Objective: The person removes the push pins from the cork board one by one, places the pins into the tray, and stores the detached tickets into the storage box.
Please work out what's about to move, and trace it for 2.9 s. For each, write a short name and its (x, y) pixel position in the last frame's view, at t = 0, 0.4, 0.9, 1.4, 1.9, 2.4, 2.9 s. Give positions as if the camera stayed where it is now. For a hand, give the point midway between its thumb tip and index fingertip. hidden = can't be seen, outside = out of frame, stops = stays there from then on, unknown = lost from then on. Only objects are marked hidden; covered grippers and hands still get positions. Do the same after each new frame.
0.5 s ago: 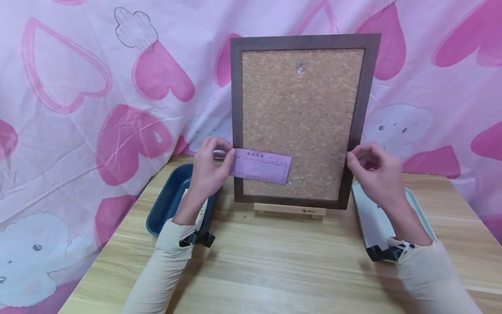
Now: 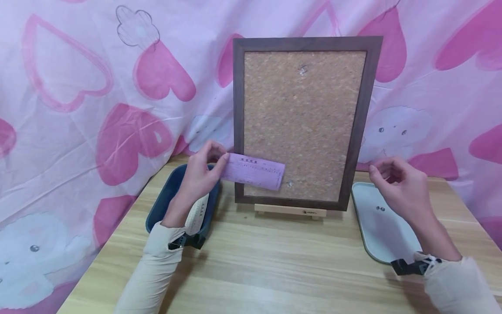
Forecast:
pink paper ticket: (253, 172) (240, 172) (233, 173) (231, 175) (206, 187) (185, 203) (188, 207)
small push pin: (372, 167) (380, 175) (383, 184) (384, 195) (386, 206) stops
left hand: (226, 155) (217, 150) (212, 155) (211, 153) (191, 160) (187, 177) (196, 183)
right hand: (377, 169) (385, 178) (388, 187) (389, 199) (389, 208) stops

